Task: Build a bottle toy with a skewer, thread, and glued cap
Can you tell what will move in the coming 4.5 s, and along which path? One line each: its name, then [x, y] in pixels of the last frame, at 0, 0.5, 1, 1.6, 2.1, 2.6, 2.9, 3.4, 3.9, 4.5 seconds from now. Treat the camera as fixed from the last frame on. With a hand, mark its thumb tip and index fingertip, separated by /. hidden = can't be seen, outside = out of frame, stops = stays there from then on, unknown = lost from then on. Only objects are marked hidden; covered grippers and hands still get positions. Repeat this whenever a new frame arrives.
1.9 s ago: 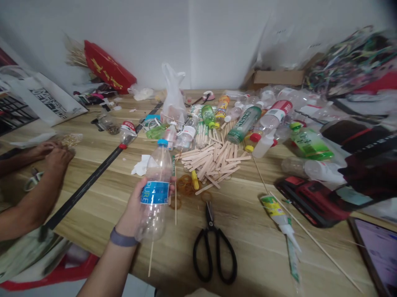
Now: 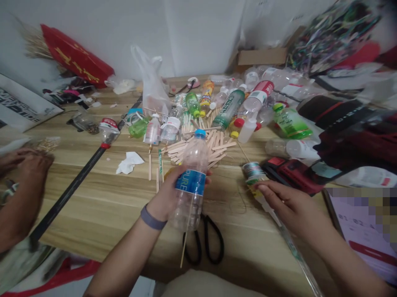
clear blue-label bottle with blue cap and skewer: [191, 181] [221, 172] [226, 175] [220, 174] [210, 170] [208, 170] [206, 168] [204, 170] [201, 172] [199, 172]
yellow rubber band: hidden hidden hidden hidden [179, 176] [184, 188] [210, 226] [211, 226] [209, 226] [202, 222]
left hand: [189, 162]/[205, 170] [221, 157]/[226, 160] [225, 167]/[225, 165] [175, 176]/[177, 178] [182, 177]/[181, 181] [185, 182]/[179, 187] [213, 224]/[214, 229] [217, 222]/[214, 232] [214, 222]/[206, 230] [208, 219]/[201, 230]
right hand: [257, 187]/[254, 195] [227, 226]/[227, 236] [231, 220]/[220, 219] [225, 217]/[217, 216] [217, 210]/[210, 210] [212, 206]/[208, 205] [212, 204]/[207, 207] [206, 208]/[201, 210] [208, 224]/[209, 229] [212, 206]/[217, 216]

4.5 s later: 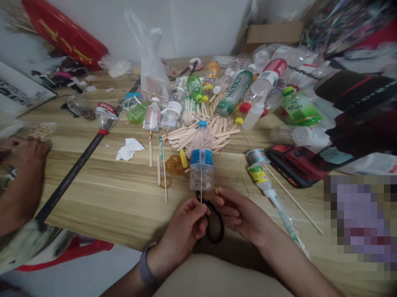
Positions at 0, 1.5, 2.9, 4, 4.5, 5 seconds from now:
yellow rubber band: [204, 206] [199, 200] [202, 205] [198, 207] [199, 214] [197, 206]
left hand: [210, 203]/[202, 213] [198, 194]/[198, 224] [201, 208]/[195, 218] [198, 223]/[194, 238] [212, 222]/[200, 231] [203, 208]/[201, 222]
right hand: [215, 190]/[219, 201] [194, 200]/[196, 218] [200, 200]/[203, 205] [198, 203]/[202, 212] [197, 207]/[196, 213] [203, 211]/[206, 223]

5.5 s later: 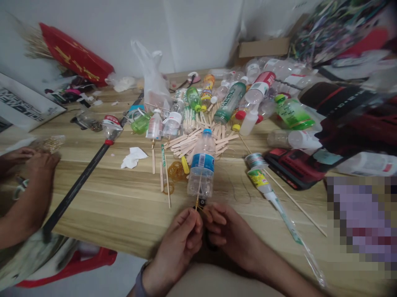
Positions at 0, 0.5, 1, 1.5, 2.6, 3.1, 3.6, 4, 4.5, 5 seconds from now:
clear blue-label bottle with blue cap and skewer: [203, 164] [210, 168] [204, 162] [214, 159] [222, 158] [218, 157] [202, 161] [187, 160] [195, 160] [205, 165]
yellow rubber band: [200, 208] [203, 217] [206, 212] [207, 213] [207, 209] [206, 209] [203, 215] [200, 210] [208, 212] [207, 216]
left hand: [198, 210]/[197, 229] [197, 215]/[196, 236] [210, 222]/[210, 238] [201, 214]/[198, 224] [193, 215]/[198, 222] [206, 222]/[207, 234] [212, 226]/[206, 231] [211, 215]/[204, 224] [212, 211]/[208, 224] [212, 215]/[208, 228]
right hand: [211, 206]/[220, 223] [201, 235]/[213, 249] [203, 217]/[201, 231] [202, 212]/[201, 226] [202, 210]/[203, 222] [201, 212]/[197, 216] [205, 213]/[199, 214] [209, 221]/[215, 229] [221, 206]/[233, 228] [207, 224]/[211, 239]

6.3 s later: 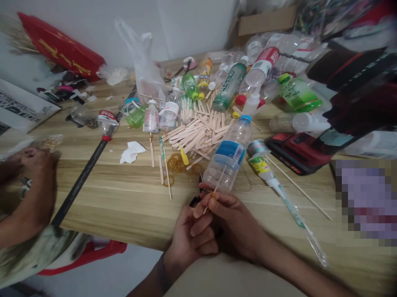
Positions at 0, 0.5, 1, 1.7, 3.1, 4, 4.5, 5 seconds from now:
clear blue-label bottle with blue cap and skewer: [230, 154] [232, 145] [209, 153] [210, 156] [204, 156] [203, 159] [208, 157] [215, 157]
yellow rubber band: [213, 196] [203, 204] [203, 210] [206, 198] [206, 199] [198, 201] [204, 201] [204, 197]
left hand: [200, 208]/[196, 219] [190, 204]/[180, 226] [206, 221]/[199, 230] [215, 204]/[216, 209] [206, 206]/[205, 209] [202, 206]/[202, 218] [204, 210]/[203, 222] [201, 206]/[198, 213]
right hand: [207, 199]/[203, 205] [205, 204]/[205, 217] [199, 210]/[197, 219] [213, 196]/[208, 212] [224, 198]/[230, 208] [199, 215]/[198, 216] [197, 206]/[202, 219] [197, 202]/[200, 213]

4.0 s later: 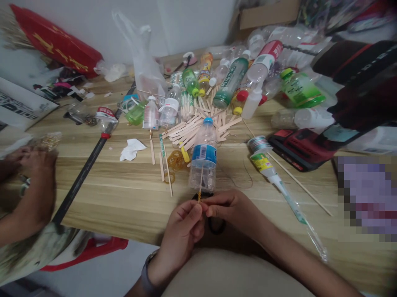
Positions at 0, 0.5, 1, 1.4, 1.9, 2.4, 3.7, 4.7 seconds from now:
clear blue-label bottle with blue cap and skewer: [204, 155] [210, 153] [217, 153] [224, 155] [217, 148] [209, 153] [226, 156] [211, 147]
yellow rubber band: [200, 197] [205, 197] [206, 193] [201, 197] [203, 202] [200, 208] [210, 198] [206, 195]
left hand: [204, 203]/[204, 214] [206, 206]/[204, 219] [203, 202]/[199, 209] [190, 204]/[189, 212] [194, 205]/[186, 221] [200, 226]/[192, 235] [208, 202]/[203, 216] [215, 204]/[209, 219]
right hand: [201, 211]/[200, 213] [199, 202]/[204, 216] [199, 198]/[202, 210] [200, 194]/[206, 209] [201, 202]/[205, 221] [200, 208]/[205, 228] [209, 197]/[211, 210] [212, 192]/[210, 202]

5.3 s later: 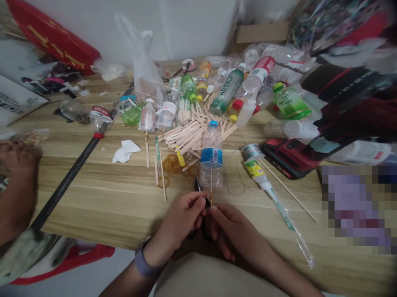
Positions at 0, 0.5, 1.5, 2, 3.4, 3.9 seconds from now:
clear blue-label bottle with blue cap and skewer: [212, 157] [213, 154] [214, 157] [207, 157] [201, 170] [201, 170]
left hand: [208, 198]/[210, 196] [215, 187]/[219, 196] [218, 203]/[223, 213] [218, 203]/[221, 212] [199, 178]/[204, 173] [200, 182]/[220, 182]
right hand: [206, 204]/[208, 220] [209, 205]/[211, 226] [213, 218]/[215, 246] [211, 214]/[212, 241] [217, 216]/[214, 237] [215, 215]/[212, 238]

